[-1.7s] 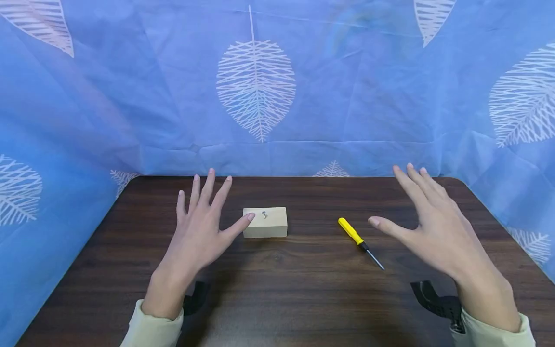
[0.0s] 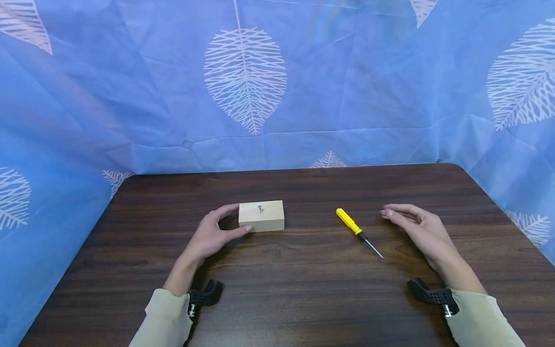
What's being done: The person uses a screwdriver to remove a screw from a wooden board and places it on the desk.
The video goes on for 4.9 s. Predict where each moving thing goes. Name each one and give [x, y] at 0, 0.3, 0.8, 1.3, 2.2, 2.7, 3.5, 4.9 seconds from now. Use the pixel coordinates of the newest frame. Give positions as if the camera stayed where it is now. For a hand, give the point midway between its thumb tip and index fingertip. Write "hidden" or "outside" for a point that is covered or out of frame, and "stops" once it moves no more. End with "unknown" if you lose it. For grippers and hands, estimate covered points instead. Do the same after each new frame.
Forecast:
yellow-handled screwdriver: [358, 230] [358, 230] [358, 230] [357, 230] [358, 219] [368, 203] [345, 201] [272, 182]
right hand: [393, 209] [386, 209] [369, 210] [352, 218] [363, 207] [381, 196] [355, 194] [278, 176]

